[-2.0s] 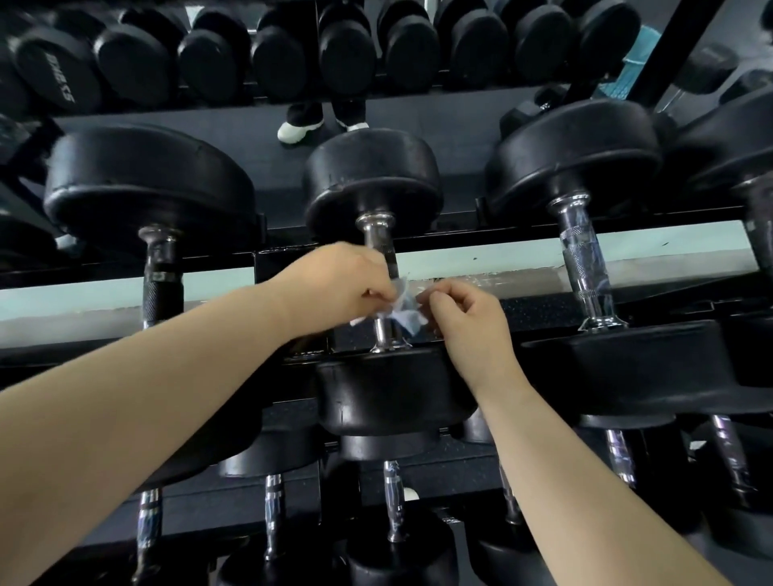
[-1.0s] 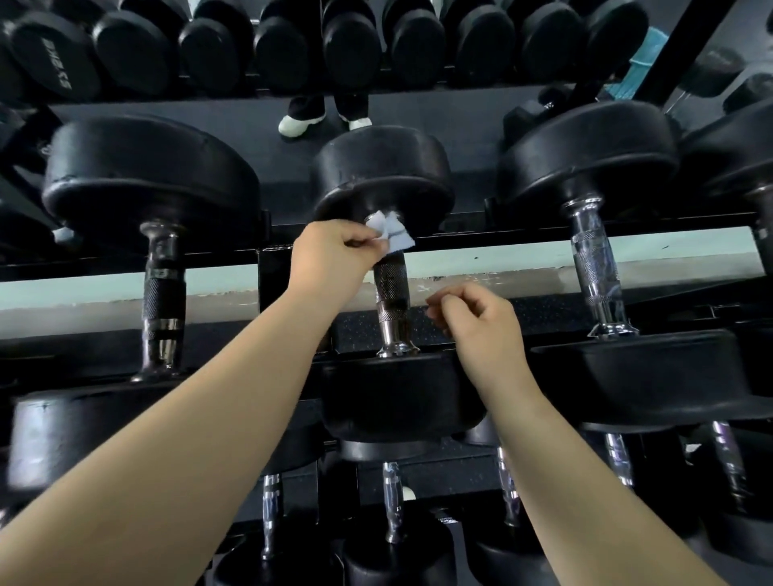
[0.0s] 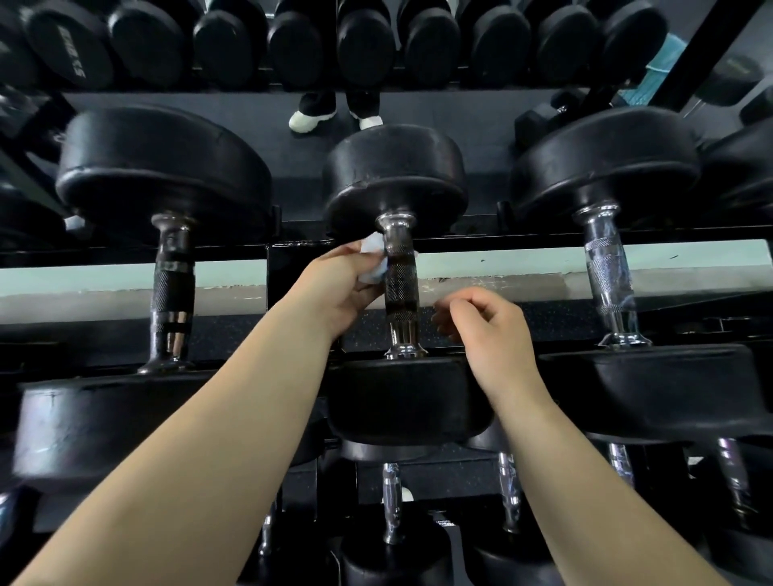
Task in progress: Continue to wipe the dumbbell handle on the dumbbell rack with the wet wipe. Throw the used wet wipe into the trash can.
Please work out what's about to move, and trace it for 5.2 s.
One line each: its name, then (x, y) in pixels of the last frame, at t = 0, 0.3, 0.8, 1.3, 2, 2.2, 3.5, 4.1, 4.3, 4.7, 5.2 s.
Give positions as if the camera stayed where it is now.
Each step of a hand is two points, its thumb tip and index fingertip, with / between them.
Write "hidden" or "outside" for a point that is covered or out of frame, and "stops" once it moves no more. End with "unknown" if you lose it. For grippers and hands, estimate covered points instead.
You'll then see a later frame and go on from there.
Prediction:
crumpled blue-stained wet wipe: (374, 257) (381, 307) (375, 275) (371, 270) (360, 286) (378, 250) (323, 423) outside outside outside outside
left hand: (380, 262)/(382, 245) (381, 317)/(394, 304) (378, 280)/(385, 267) (376, 277)/(378, 258) (353, 281)/(366, 259) (382, 250)/(387, 243) (292, 429)/(312, 406) outside outside outside outside
right hand: (446, 296)/(429, 302) (445, 299)/(428, 305) (446, 297)/(430, 305) (446, 296)/(430, 305) (448, 301)/(430, 308) (448, 303)/(428, 310) (387, 473)/(385, 462) outside outside outside outside

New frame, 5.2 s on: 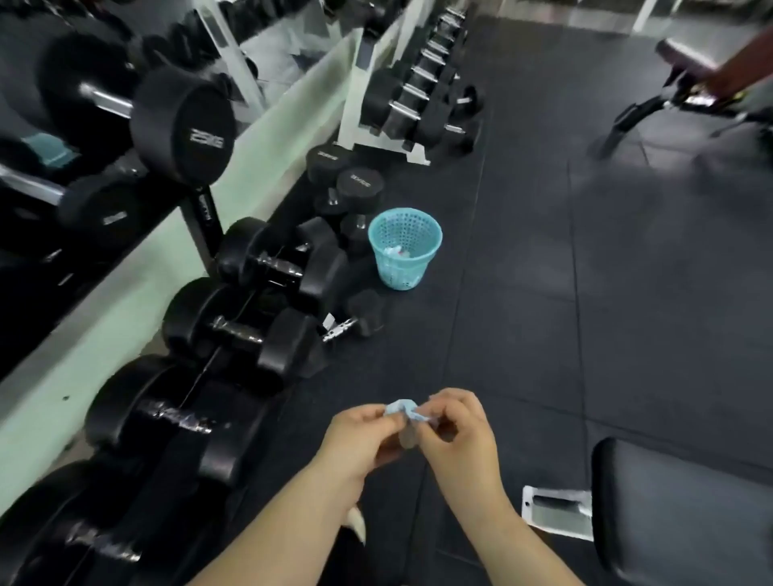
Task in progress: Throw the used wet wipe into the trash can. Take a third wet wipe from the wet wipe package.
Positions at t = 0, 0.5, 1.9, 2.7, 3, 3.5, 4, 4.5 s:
crumpled blue-stained wet wipe: (406, 416) (429, 220) (401, 167) hidden hidden hidden hidden hidden
left hand: (407, 414)/(414, 410) (427, 226)/(437, 224) (351, 243)/(355, 229) (699, 472)/(701, 466) (729, 424)/(732, 422) outside outside outside
right hand: (404, 422)/(408, 426) (424, 229)/(430, 208) (365, 215)/(369, 218) (619, 517)/(636, 508) (723, 541)/(736, 535) outside outside outside

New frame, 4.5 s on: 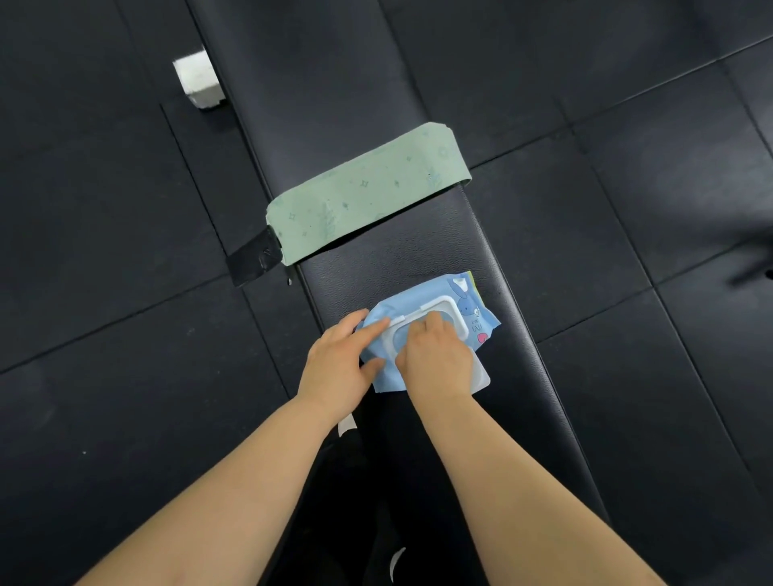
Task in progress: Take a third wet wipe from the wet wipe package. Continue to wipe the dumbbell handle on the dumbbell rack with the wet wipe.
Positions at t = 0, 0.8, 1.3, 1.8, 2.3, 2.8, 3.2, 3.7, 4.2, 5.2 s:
left hand: (379, 352)/(384, 309) (420, 346)/(428, 336) (410, 340)/(411, 343) (433, 309)/(426, 309) (410, 347)/(407, 348) (435, 344)/(422, 345) (361, 294)/(370, 308) (388, 209)/(394, 256) unknown
right hand: (419, 334)/(416, 321) (468, 332)/(474, 334) (463, 327)/(473, 332) (463, 329)/(475, 334) (466, 331)/(476, 337) (460, 331)/(471, 339) (459, 333)/(467, 342) (476, 343)/(473, 325) unknown

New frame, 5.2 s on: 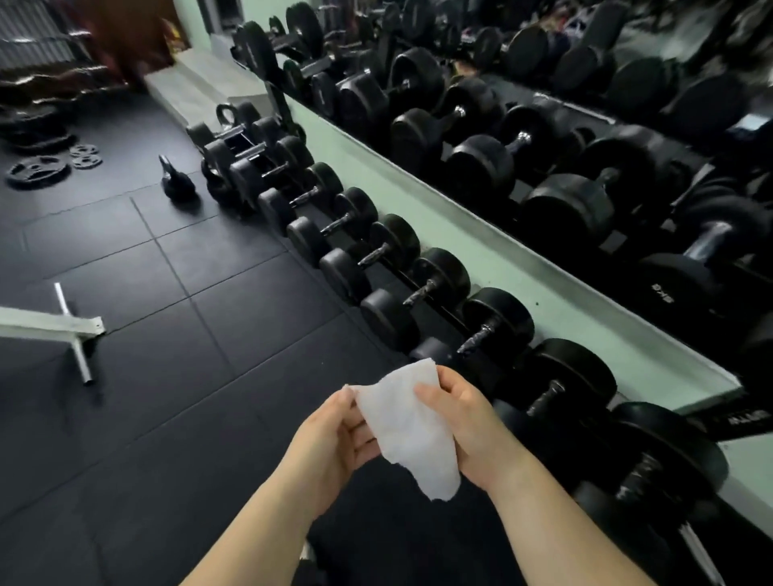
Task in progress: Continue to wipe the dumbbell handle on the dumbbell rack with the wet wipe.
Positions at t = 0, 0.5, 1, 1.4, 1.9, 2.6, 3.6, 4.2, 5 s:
white wet wipe: (408, 425) (402, 263) (448, 174) (460, 165) (444, 137) (507, 121) (520, 156) (509, 162) (518, 149)
left hand: (363, 387)/(396, 401) (388, 255)/(400, 240) (440, 159)/(445, 148) (448, 148)/(458, 141) (450, 124)/(459, 102) (469, 127)/(475, 108) (491, 135)/(493, 135) stops
right hand: (405, 383)/(396, 377) (414, 260)/(409, 258) (455, 184)/(452, 173) (477, 176)/(468, 160) (445, 141)/(447, 131) (524, 114)/(520, 104) (521, 148)/(522, 145) (506, 156)/(510, 151) (519, 141)/(513, 143)

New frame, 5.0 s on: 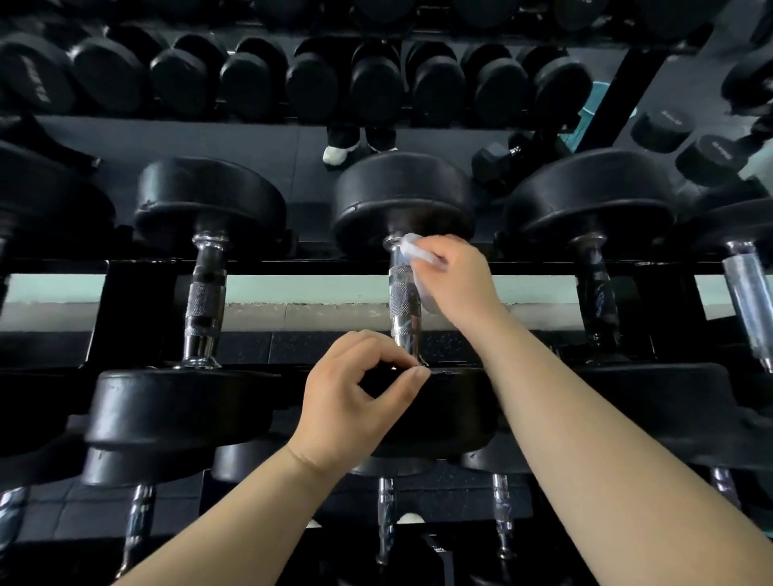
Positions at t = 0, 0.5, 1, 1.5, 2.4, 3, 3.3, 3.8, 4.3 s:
white wet wipe: (420, 266) (412, 298) (418, 308) (429, 315) (403, 257) (403, 312) (403, 305) (410, 290) (407, 306)
left hand: (425, 367)/(421, 353) (427, 365)/(419, 348) (423, 366)/(419, 353) (400, 338)/(402, 330) (409, 259)/(387, 286) (403, 340)/(395, 344) (396, 324)/(429, 308) (405, 302)/(413, 276) (413, 288)/(429, 292)
right hand: (412, 251)/(397, 252) (411, 286)/(392, 284) (406, 288)/(387, 291) (422, 301)/(406, 308) (461, 327)/(441, 333) (460, 328)/(440, 336) (459, 329)/(440, 336) (460, 330)/(441, 337) (458, 333)/(440, 343)

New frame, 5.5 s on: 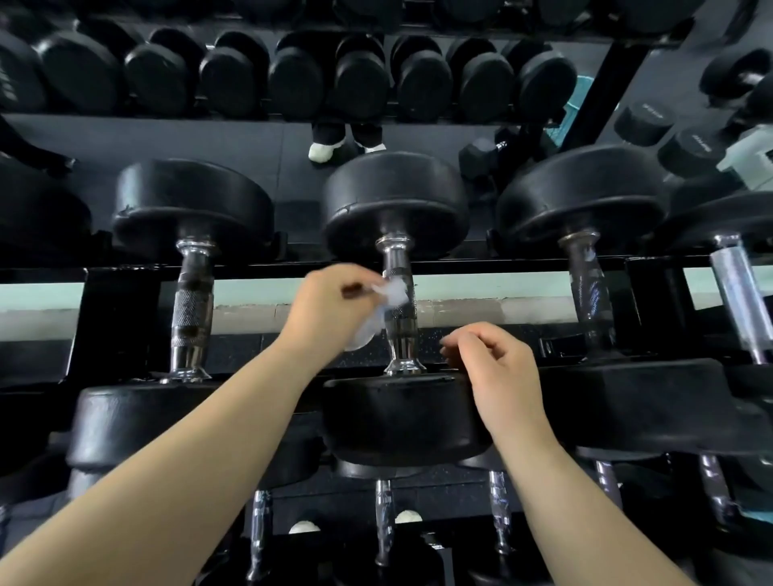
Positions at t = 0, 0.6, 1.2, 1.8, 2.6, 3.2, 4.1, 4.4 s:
white wet wipe: (378, 308) (376, 337) (381, 306) (376, 313) (372, 303) (357, 343) (715, 419) (736, 301)
left hand: (379, 289)/(390, 284) (377, 333)/(380, 324) (372, 296)/(388, 284) (386, 292)/(389, 284) (382, 295)/(389, 265) (354, 338)/(361, 311) (664, 378)/(676, 418) (672, 350)/(695, 359)
right hand: (452, 334)/(434, 345) (455, 344)/(439, 360) (456, 339)/(440, 357) (455, 341)/(440, 354) (457, 340)/(442, 356) (457, 334)/(439, 350) (715, 382)/(739, 375) (758, 275)/(765, 270)

